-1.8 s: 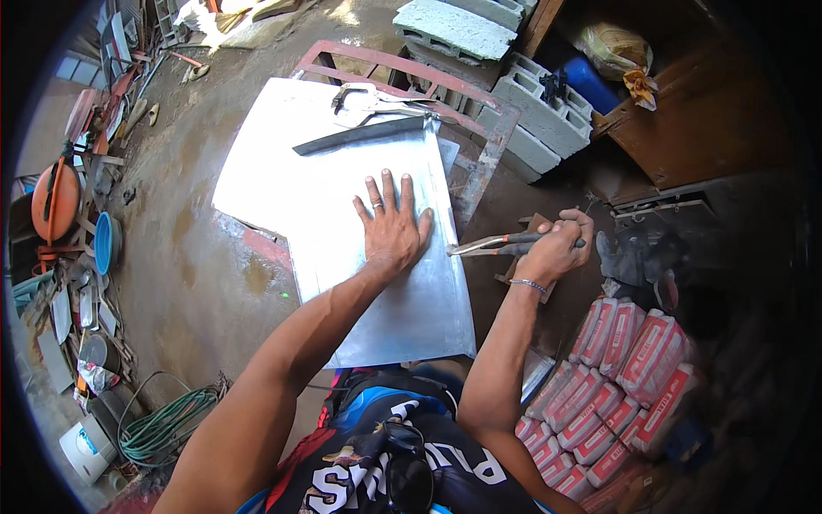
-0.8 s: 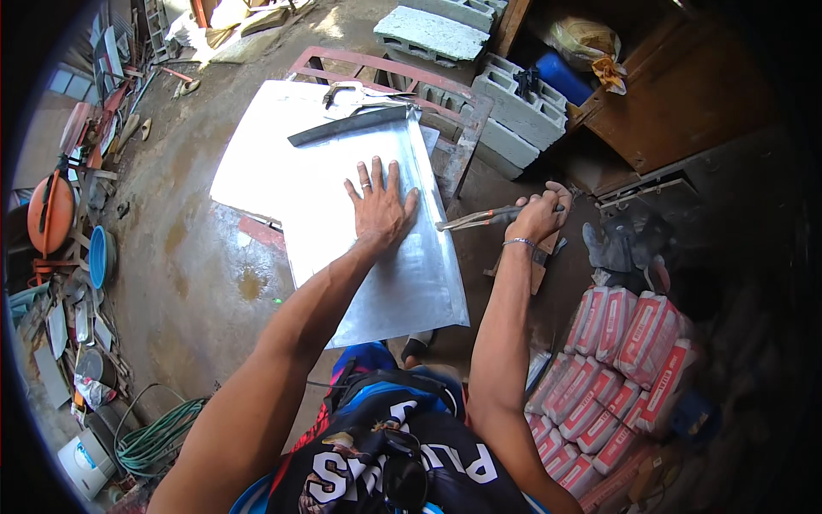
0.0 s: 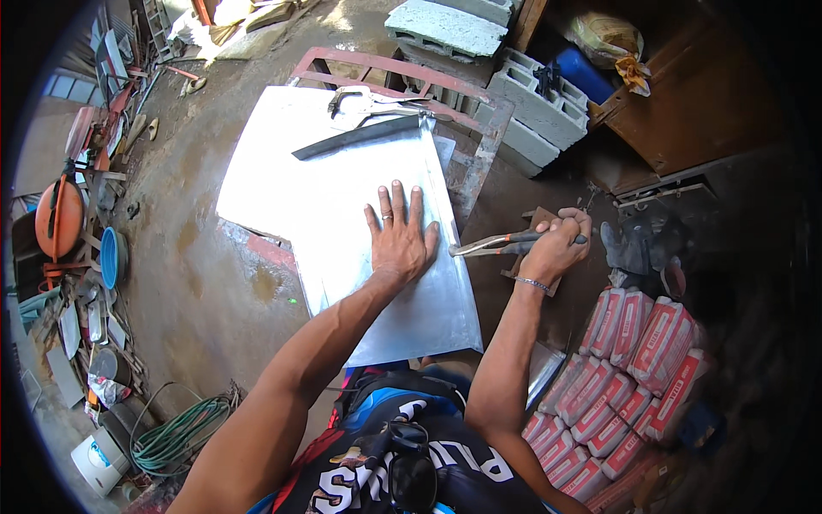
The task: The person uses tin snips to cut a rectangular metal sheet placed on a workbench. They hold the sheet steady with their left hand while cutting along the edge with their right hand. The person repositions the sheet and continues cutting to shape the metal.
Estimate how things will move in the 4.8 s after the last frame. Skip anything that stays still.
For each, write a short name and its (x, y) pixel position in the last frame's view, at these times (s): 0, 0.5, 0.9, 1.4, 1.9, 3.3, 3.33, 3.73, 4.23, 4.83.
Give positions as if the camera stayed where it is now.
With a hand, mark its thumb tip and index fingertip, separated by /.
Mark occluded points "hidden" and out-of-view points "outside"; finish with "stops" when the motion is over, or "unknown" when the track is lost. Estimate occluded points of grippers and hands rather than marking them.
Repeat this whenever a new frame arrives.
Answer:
long pliers with gray and orange handles: (510, 243) (524, 250) (523, 255) (518, 259) (522, 257) (519, 264) (516, 264) (513, 271) (520, 266) (522, 272)
right hand: (568, 218)/(558, 212) (582, 232)/(590, 223) (590, 231)/(592, 222) (588, 238)/(582, 219) (582, 236)/(578, 222) (582, 235)/(589, 238) (581, 234)/(589, 237) (574, 244)/(586, 244) (577, 257)/(606, 253) (582, 248)/(606, 231)

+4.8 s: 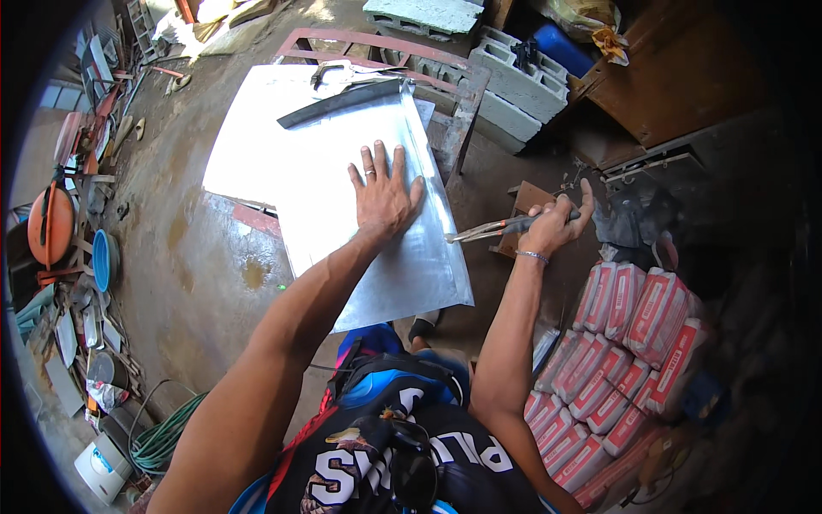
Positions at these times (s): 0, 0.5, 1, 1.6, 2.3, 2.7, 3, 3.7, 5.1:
galvanized metal sheet with folded edges: (370, 202) (365, 205) (368, 198) (349, 202) (357, 211) (359, 213) (365, 207) (366, 201) (363, 208)
long pliers with gray and orange handles: (506, 226) (503, 224) (503, 230) (473, 226) (484, 218) (498, 228) (488, 240) (503, 254) (512, 253)
left hand: (416, 180)/(396, 147) (424, 182)/(399, 150) (421, 183)/(397, 150) (386, 185)/(380, 155) (373, 207)/(369, 176) (373, 210)/(369, 180) (382, 221)/(378, 189) (393, 230)/(387, 194) (381, 225)/(381, 187)
right hand: (564, 197)/(587, 181) (568, 183)/(568, 193) (560, 201)/(567, 204) (519, 222)/(538, 229) (512, 196)/(534, 199) (524, 207)/(531, 209) (540, 223)/(541, 230) (562, 231)/(555, 241) (548, 227)/(550, 244)

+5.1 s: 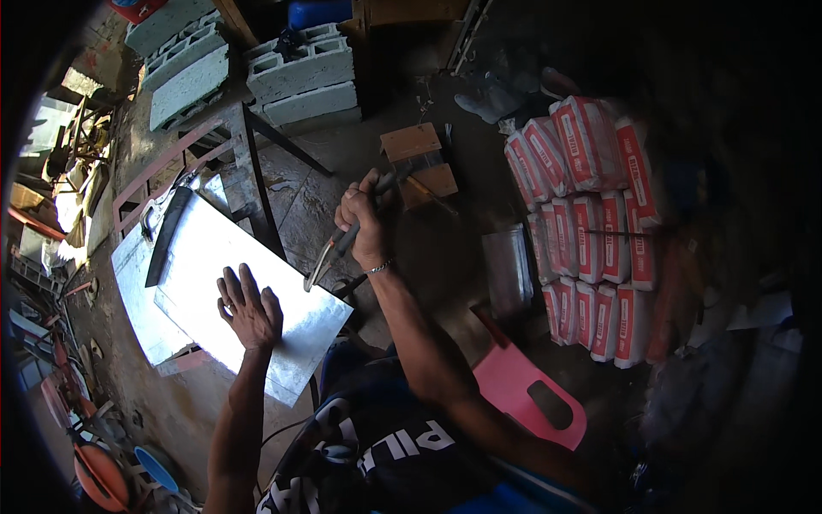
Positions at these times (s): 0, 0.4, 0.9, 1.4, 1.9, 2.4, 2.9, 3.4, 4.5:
galvanized metal sheet with folded edges: (242, 293) (236, 289) (236, 289) (246, 279) (249, 265) (229, 297) (241, 301) (231, 286) (235, 298)
long pliers with gray and orange handles: (338, 240) (352, 241) (378, 212) (390, 207) (373, 211) (320, 218) (371, 245) (514, 304) hidden
left hand: (265, 292)/(240, 266) (271, 289)/(244, 265) (278, 276)/(254, 255) (249, 357)/(244, 359) (270, 332)/(284, 327) (259, 322)/(272, 314) (259, 320)/(270, 315) (237, 345)/(246, 338) (349, 268)/(338, 281)
right hand: (347, 190)/(367, 199) (378, 183)/(388, 196) (422, 171)/(422, 175) (434, 182)/(432, 186) (438, 187)/(439, 187) (356, 183)/(366, 183) (405, 206)/(402, 209) (522, 298)/(539, 282) (545, 284)/(545, 275)

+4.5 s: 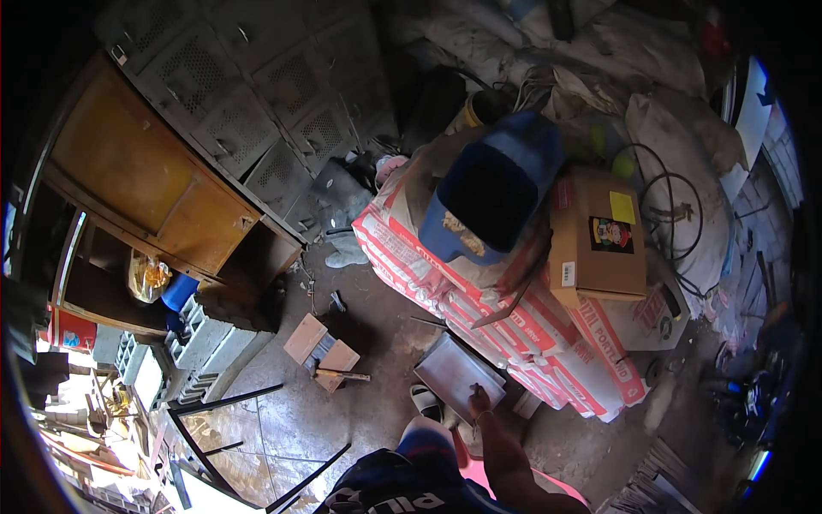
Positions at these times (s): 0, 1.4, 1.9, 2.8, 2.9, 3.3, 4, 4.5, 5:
galvanized metal sheet with folded edges: (205, 496) (205, 496) (205, 496) (205, 496) (205, 496) (233, 500) (228, 512) (244, 513) outside
long pliers with gray and orange handles: hidden (452, 392) (254, 500) (241, 506) (238, 497) (265, 451) (306, 447) (249, 472) (164, 484)
left hand: (259, 485)/(271, 487) outside outside (230, 499)/(242, 487) (236, 503)/(248, 490) outside outside outside outside
right hand: (472, 394)/(469, 384) (446, 372)/(444, 369) (265, 476)/(251, 466) (268, 486)/(255, 473) (265, 477)/(258, 464) (287, 449)/(290, 444) (325, 448)/(331, 442) (271, 471)/(273, 462) (179, 475)/(175, 469)

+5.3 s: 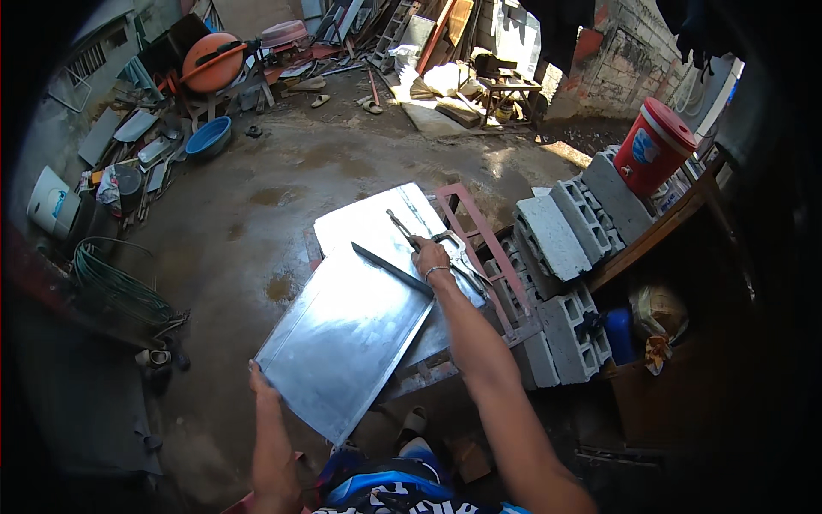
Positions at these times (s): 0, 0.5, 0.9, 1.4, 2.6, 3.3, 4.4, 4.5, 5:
galvanized metal sheet with folded edges: (349, 337) (358, 340) (362, 340) (400, 320) (402, 332) (402, 332) (403, 328) (402, 326) (408, 328)
long pliers with gray and orange handles: (410, 236) (392, 242) stops
silver locking C-clamp: (460, 262) (461, 259) (493, 275) (521, 441) (380, 448) (382, 444) (370, 443) (363, 442) (369, 428)
left hand: (254, 353)/(267, 356) (260, 359)/(269, 370) (260, 360)/(275, 364) (297, 296)/(308, 309) (346, 406)/(349, 410) (353, 398)/(356, 405) (369, 409)/(372, 401) (379, 413)/(385, 409) (379, 404)/(388, 403)
right hand: (421, 254)/(418, 240) (459, 272)/(472, 246) (493, 292)/(503, 279) (515, 446)/(519, 437) (393, 469)/(404, 459) (400, 469)/(407, 456) (402, 468)/(396, 439) (395, 460)/(390, 435) (397, 424)/(407, 406)

